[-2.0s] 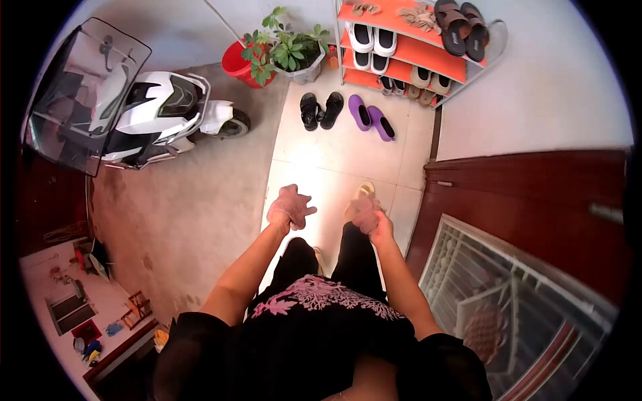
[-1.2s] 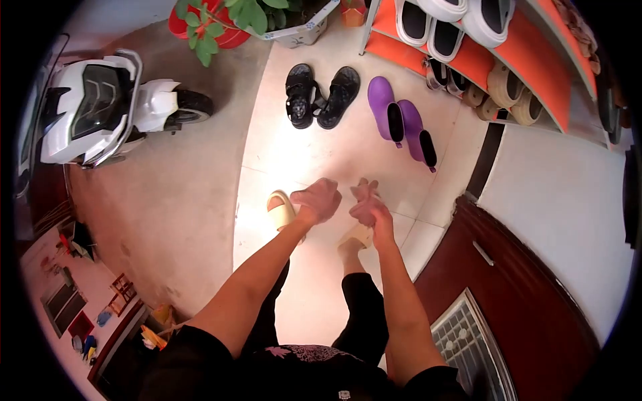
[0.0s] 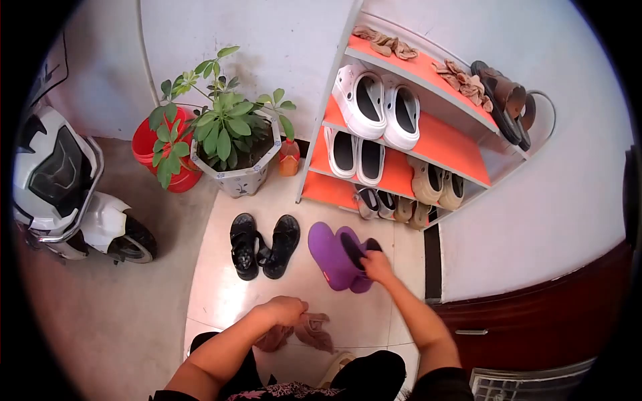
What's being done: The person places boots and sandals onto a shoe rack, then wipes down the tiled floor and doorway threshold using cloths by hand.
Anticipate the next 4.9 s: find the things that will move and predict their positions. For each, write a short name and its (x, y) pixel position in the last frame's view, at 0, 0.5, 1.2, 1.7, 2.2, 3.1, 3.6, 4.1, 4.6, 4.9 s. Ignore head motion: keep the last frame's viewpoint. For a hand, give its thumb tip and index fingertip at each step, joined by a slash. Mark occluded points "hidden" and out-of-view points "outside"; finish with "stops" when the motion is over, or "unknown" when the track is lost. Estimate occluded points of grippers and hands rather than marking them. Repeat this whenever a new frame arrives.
pink cloth: (274, 337) (274, 337) (274, 337) (274, 337) (274, 337) (274, 337) (274, 337) (274, 337) (284, 317) (300, 328)
pink cloth: (314, 331) (314, 331) (314, 331) (314, 331) (314, 331) (314, 331) (314, 331) (314, 331) (308, 311) (392, 306)
pair of purple boots: (343, 259) (530, 49) (427, 55) (427, 55) (427, 55) (427, 55) (427, 55) hidden hidden hidden
pair of black sandals: (264, 246) (264, 246) (264, 246) (264, 245) (265, 249) (383, 233) (457, 154) (457, 167) hidden hidden
left hand: (307, 319)/(303, 314) (316, 324)/(312, 321) (307, 321)/(308, 318) (318, 350)/(321, 341) (310, 355)/(317, 340) (317, 343)/(315, 342) (315, 340)/(315, 338) (301, 317)/(299, 314) (281, 344)/(289, 327) (294, 331)/(303, 323)
right hand: (362, 258)/(365, 259) (578, 58)/(567, 60) outside (261, 252)/(273, 249) (258, 260)/(269, 250) (397, 245)/(403, 233) (471, 151)/(476, 146) (361, 297)/(359, 286) (322, 323)/(320, 314) (404, 314)/(405, 304)

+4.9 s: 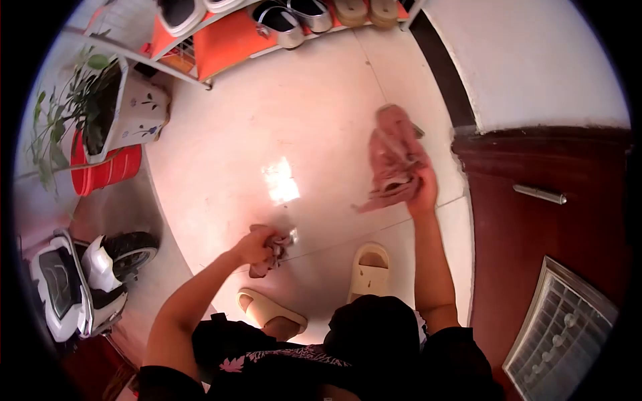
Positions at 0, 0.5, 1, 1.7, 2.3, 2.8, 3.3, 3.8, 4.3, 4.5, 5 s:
pink cloth: (270, 249) (268, 206) stops
pink cloth: (394, 158) (427, 132) (358, 130) (439, 171) (451, 189) (431, 119) (340, 79) (345, 54) (352, 95) (439, 135) (406, 87)
left hand: (269, 253)/(279, 234) (259, 208)/(260, 187) (262, 204)/(262, 184) (270, 203)/(268, 185) (267, 204)/(265, 188) (264, 205)/(266, 183) (263, 206)/(262, 185) (263, 202)/(263, 183) (261, 208)/(262, 182) (265, 206)/(263, 184) (266, 205)/(261, 186)
right hand: (415, 171)/(412, 152) (420, 137)/(431, 120) (356, 147)/(355, 128) (432, 177)/(442, 163) (444, 194)/(454, 181) (423, 117)/(436, 106) (343, 86)/(339, 70) (336, 51)/(341, 43) (355, 104)/(356, 87) (433, 138)/(444, 127) (402, 73)/(417, 63)

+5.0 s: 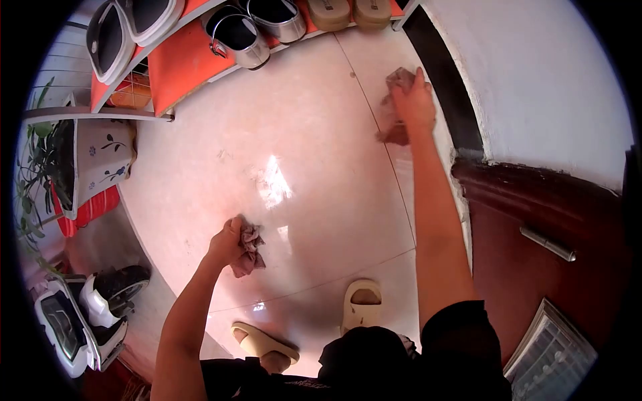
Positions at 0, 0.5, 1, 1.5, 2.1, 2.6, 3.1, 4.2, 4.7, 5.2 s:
pink cloth: (248, 248) (248, 249) (249, 248) (250, 247) (248, 248) (185, 271) (166, 246) (164, 244) (164, 241) (157, 230)
pink cloth: (399, 102) (407, 102) (410, 103) (395, 76) (439, 205) (333, 170) (202, 206) (197, 192) (230, 120) (179, 119)
left hand: (246, 247)/(239, 226) (246, 249)/(240, 226) (246, 247)/(241, 225) (245, 248)/(240, 223) (248, 246)/(243, 222) (175, 282)/(169, 252) (181, 259)/(160, 247) (177, 259)/(160, 247) (178, 258)/(160, 245) (171, 245)/(153, 236)
right hand: (394, 87)/(413, 72) (402, 88)/(420, 77) (412, 84)/(428, 72) (379, 91)/(387, 72) (434, 198)/(445, 185) (329, 151)/(342, 127) (217, 223)/(201, 216) (206, 198)/(196, 189) (223, 109)/(222, 95) (161, 101)/(170, 92)

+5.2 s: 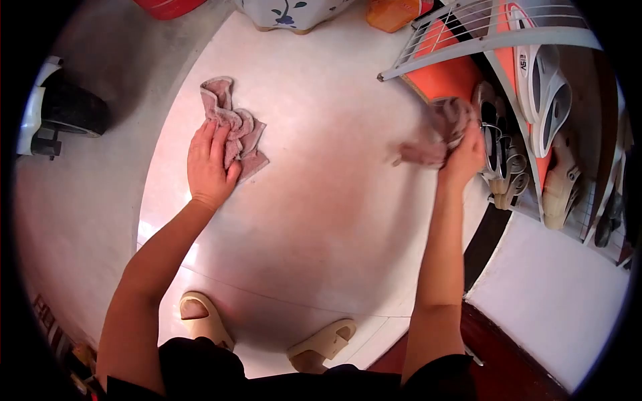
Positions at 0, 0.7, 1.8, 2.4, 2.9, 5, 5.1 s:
pink cloth: (235, 127) (229, 133) (232, 137) (229, 132) (199, 155) (78, 214) (79, 213)
pink cloth: (441, 132) (440, 40) (381, 152) (344, 102) (432, 239) (158, 225) (147, 247)
left hand: (229, 162)/(224, 128) (227, 169)/(222, 134) (231, 167)/(224, 136) (231, 167)/(223, 134) (191, 181)/(185, 155) (67, 227)/(66, 206) (67, 230)/(67, 208)
right hand: (469, 123)/(464, 116) (434, 47)/(440, 36) (379, 170)/(387, 151) (334, 116)/(338, 97) (441, 224)/(441, 216) (148, 232)/(147, 218) (124, 252)/(121, 241)

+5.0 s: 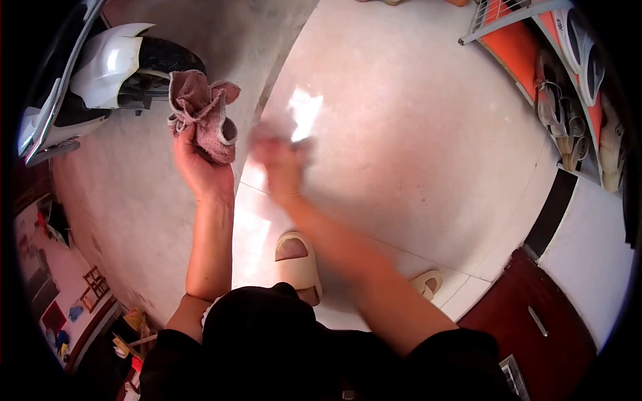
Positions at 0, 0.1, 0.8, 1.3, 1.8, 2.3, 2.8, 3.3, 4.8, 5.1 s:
pink cloth: (204, 115) (206, 114) (305, 116) (393, 172) (394, 171) (396, 169) (394, 171) (306, 192) (187, 210) (181, 218)
pink cloth: (279, 148) (260, 172) (512, 192) (528, 186) (498, 135) (550, 160) (457, 168) (423, 185) (458, 222) (245, 221)
left hand: (187, 126)/(188, 110) (186, 127)/(188, 111) (291, 118)/(288, 100) (388, 184)/(396, 164) (390, 186)/(399, 159) (395, 181)/(401, 158) (389, 183)/(398, 162) (295, 190)/(292, 163) (164, 214)/(172, 193) (156, 222)/(161, 198)
right hand: (268, 153)/(267, 142) (233, 175)/(231, 166) (508, 188)/(509, 183) (531, 192)/(534, 184) (510, 151)/(499, 127) (545, 154)/(546, 150) (458, 182)/(453, 175) (408, 187)/(415, 177) (461, 214)/(469, 205) (224, 209)/(219, 202)

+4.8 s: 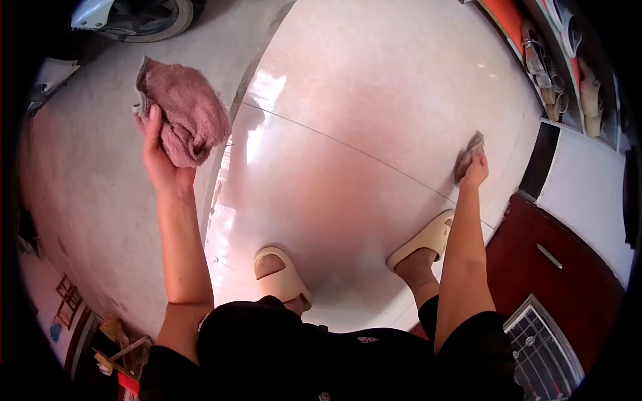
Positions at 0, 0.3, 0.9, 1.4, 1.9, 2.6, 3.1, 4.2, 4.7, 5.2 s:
pink cloth: (184, 110) (178, 109) (177, 114) (182, 119) (217, 103) (249, 90) (253, 89) (260, 92) (420, 189) (426, 191)
pink cloth: (468, 156) (249, 147) (290, 121) (401, 111) (399, 92) (301, 33) (485, 136) (432, 191) (465, 247) (489, 237)
left hand: (152, 110)/(165, 89) (140, 108)/(154, 82) (148, 112)/(158, 92) (157, 114)/(164, 103) (215, 100)/(202, 92) (252, 110)/(242, 89) (254, 110)/(245, 89) (259, 109)/(251, 92) (405, 214)/(420, 195) (410, 211)/(426, 199)
right hand: (472, 148)/(477, 140) (223, 132)/(217, 124) (275, 143)/(270, 116) (394, 105)/(408, 95) (398, 101)/(413, 82) (289, 35)/(291, 14) (483, 135)/(492, 133) (428, 198)/(431, 192) (463, 252)/(470, 246) (488, 235)/(493, 233)

